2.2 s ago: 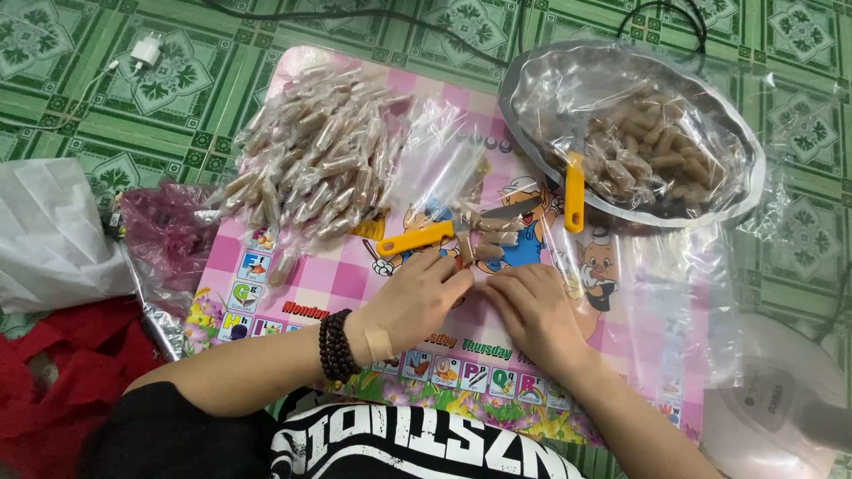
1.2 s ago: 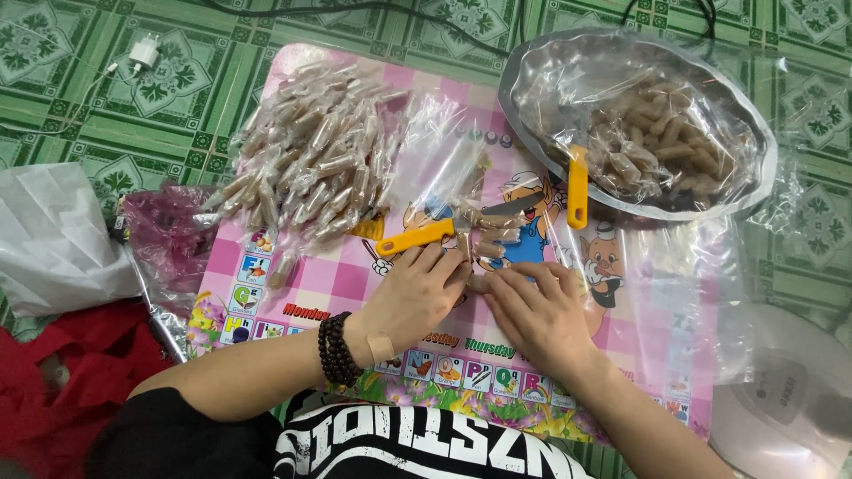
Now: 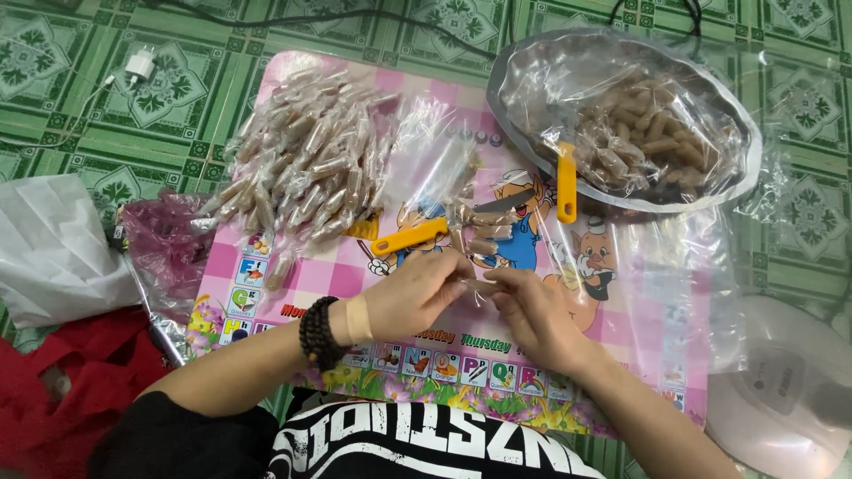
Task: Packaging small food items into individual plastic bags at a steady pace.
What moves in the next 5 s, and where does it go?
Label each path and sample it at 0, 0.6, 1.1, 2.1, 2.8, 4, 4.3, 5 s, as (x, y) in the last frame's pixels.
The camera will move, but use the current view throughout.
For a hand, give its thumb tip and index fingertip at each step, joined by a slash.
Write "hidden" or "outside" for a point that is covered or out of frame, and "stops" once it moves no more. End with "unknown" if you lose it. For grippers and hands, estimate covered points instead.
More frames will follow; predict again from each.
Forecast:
brown candy stick in clear wrapper: (485, 287) (477, 288) (482, 297) (489, 296) (498, 323) (477, 309) (490, 303) (487, 299)
left hand: (465, 283)/(468, 281) (462, 276)/(474, 274) (465, 290)/(478, 271) (462, 293)/(479, 292) (478, 326)/(492, 313) (469, 288)/(460, 326) (474, 313)/(496, 260) (475, 289)/(477, 327)
right hand: (499, 297)/(489, 276) (498, 300)/(487, 270) (505, 301)/(490, 277) (514, 312)/(493, 284) (509, 321)/(499, 351) (492, 322)/(475, 298) (503, 307)/(489, 304) (505, 300)/(493, 288)

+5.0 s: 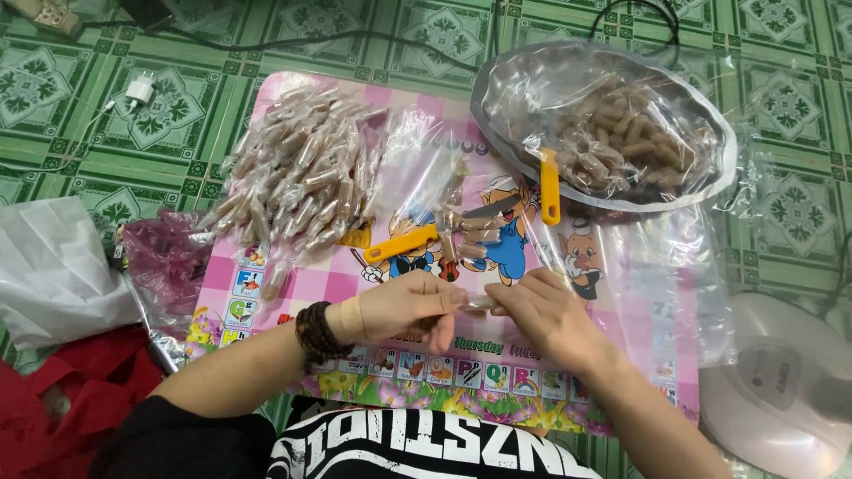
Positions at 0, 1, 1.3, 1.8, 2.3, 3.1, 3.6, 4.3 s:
brown candy stick in clear wrapper: (479, 302) (472, 299) (476, 311) (471, 307) (475, 308) (466, 306) (467, 322) (464, 307)
left hand: (466, 292)/(470, 330) (459, 302)/(484, 267) (461, 306)/(474, 321) (455, 296)/(453, 337) (458, 312)/(484, 264) (453, 292)/(459, 328) (452, 326)/(482, 297) (450, 306)/(456, 298)
right hand: (496, 302)/(484, 291) (496, 304)/(483, 304) (493, 306)/(502, 336) (492, 308)/(484, 292) (490, 310)/(485, 310) (484, 313)/(478, 280) (481, 321)/(483, 347) (479, 317)/(473, 325)

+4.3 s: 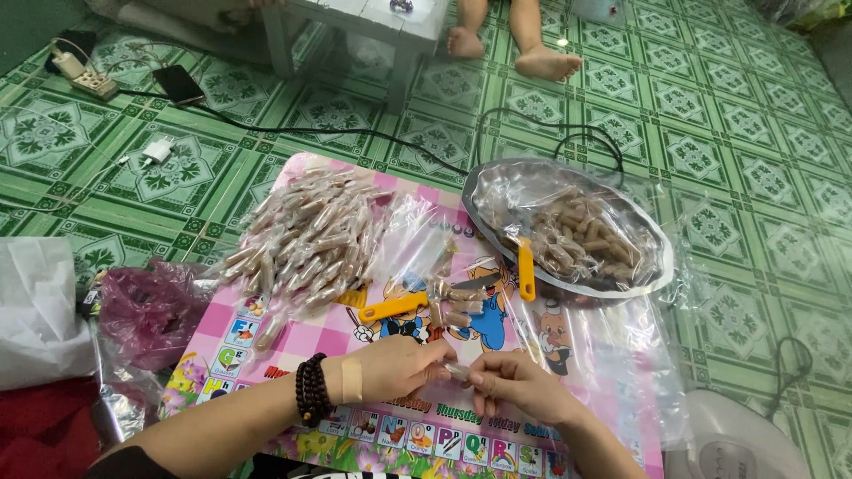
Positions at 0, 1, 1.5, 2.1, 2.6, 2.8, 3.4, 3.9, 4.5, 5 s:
left hand: (445, 371)/(449, 365) (451, 375)/(432, 382) (449, 351)/(447, 395) (446, 373)/(419, 386) (455, 393)/(437, 375) (453, 395)/(452, 371) (457, 360)/(431, 404) (453, 373)/(449, 385) (457, 403)/(440, 384) (461, 340)/(461, 404)
right hand: (473, 382)/(466, 391) (467, 393)/(453, 375) (470, 390)/(460, 360) (475, 375)/(464, 364) (477, 382)/(464, 386) (480, 376)/(469, 367) (481, 382)/(467, 350) (482, 375)/(463, 364) (480, 389)/(468, 373) (487, 370)/(479, 347)

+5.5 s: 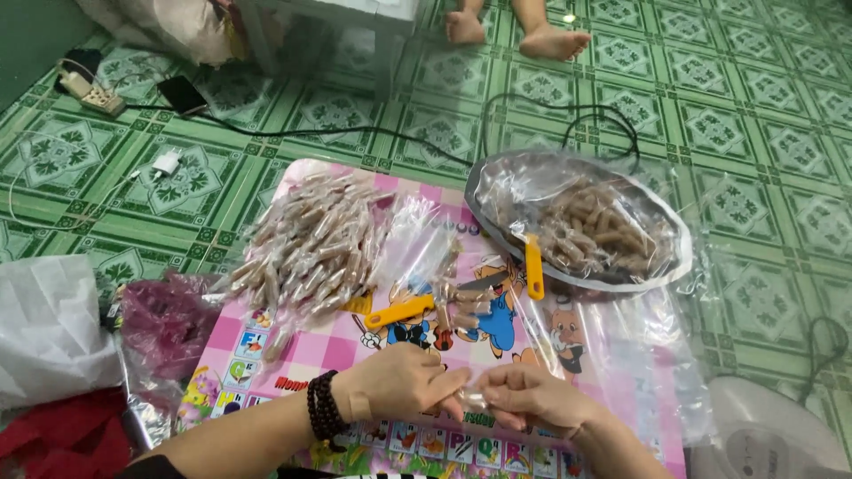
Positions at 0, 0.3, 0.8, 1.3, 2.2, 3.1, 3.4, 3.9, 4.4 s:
brown candy stick in clear wrapper: (473, 398) (470, 377) (468, 361) (478, 377) hidden hidden hidden hidden hidden
left hand: (464, 401)/(462, 380) (461, 352)/(438, 416) (457, 337)/(456, 395) (467, 396)/(463, 368) (346, 241)/(332, 230) (448, 358)/(473, 329) (447, 362)/(466, 330) stops
right hand: (488, 400)/(479, 405) (490, 383)/(479, 363) (483, 376)/(479, 347) (490, 365)/(495, 400) (467, 387)/(454, 393) (465, 394)/(454, 398) stops

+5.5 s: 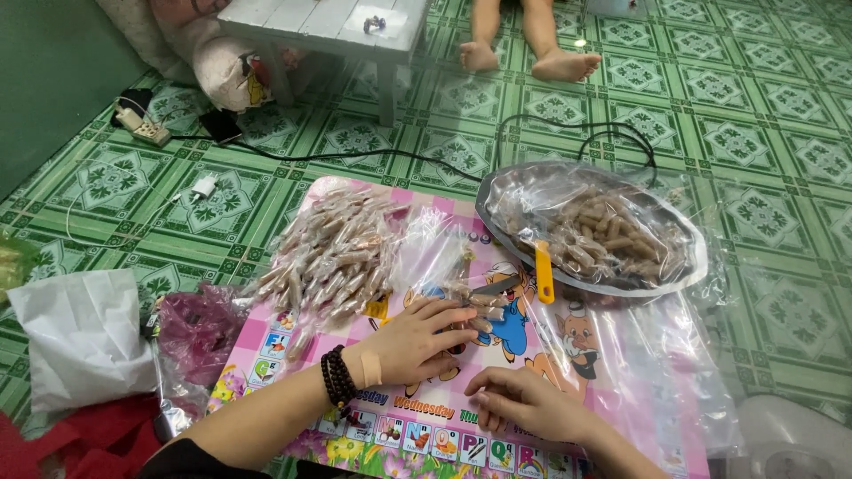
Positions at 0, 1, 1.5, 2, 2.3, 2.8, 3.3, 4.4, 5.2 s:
small clear plastic wrapper sheet: hidden hidden hidden hidden (448, 311) (479, 363) (482, 370) (479, 354) (471, 349)
left hand: (459, 364)/(476, 336) (458, 350)/(467, 312) (453, 334)/(463, 299) (440, 318)/(448, 297) (446, 323)/(452, 312) (469, 380)/(488, 379) (466, 386)/(473, 371) (457, 350)/(472, 338) (454, 339)/(471, 317)
right hand: (478, 398)/(467, 404) (475, 396)/(464, 402) (478, 398)/(468, 403) (476, 397)/(466, 402) (477, 389)/(464, 392) (500, 358)/(486, 319) (495, 364)/(484, 339) (498, 362)/(493, 341) (483, 382)/(475, 367)

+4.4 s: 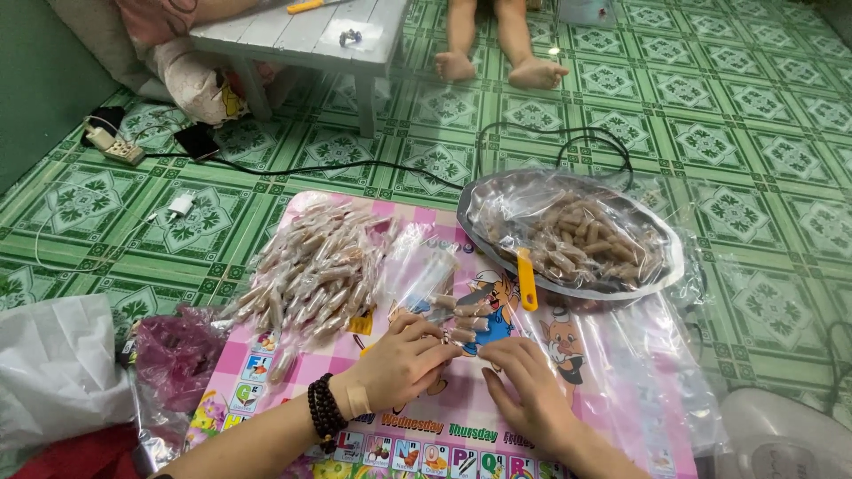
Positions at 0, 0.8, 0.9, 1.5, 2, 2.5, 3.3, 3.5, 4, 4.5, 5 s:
brown candy stick: (461, 335) (461, 335) (461, 335) (461, 335) (461, 335) (461, 335) (451, 344) (453, 343) (459, 364) (461, 355) hidden
left hand: (445, 363)/(459, 350) (441, 353)/(457, 330) (444, 356)/(455, 327) (433, 353)/(452, 325) (434, 345)/(443, 324) (424, 344)/(448, 323) (449, 351)/(444, 336) (450, 352)/(447, 340) (459, 364)/(458, 352) (456, 379)/(456, 359) (454, 397)/(466, 381)
right hand: (486, 374)/(480, 353) (472, 394)/(463, 379) (470, 394)/(458, 374) (469, 390)/(463, 373) (477, 385)/(468, 371) (480, 379)/(464, 367) (473, 384)/(466, 365) (490, 369)/(481, 360) (477, 382)/(476, 368) (477, 388)/(469, 359) (472, 387)/(467, 371)

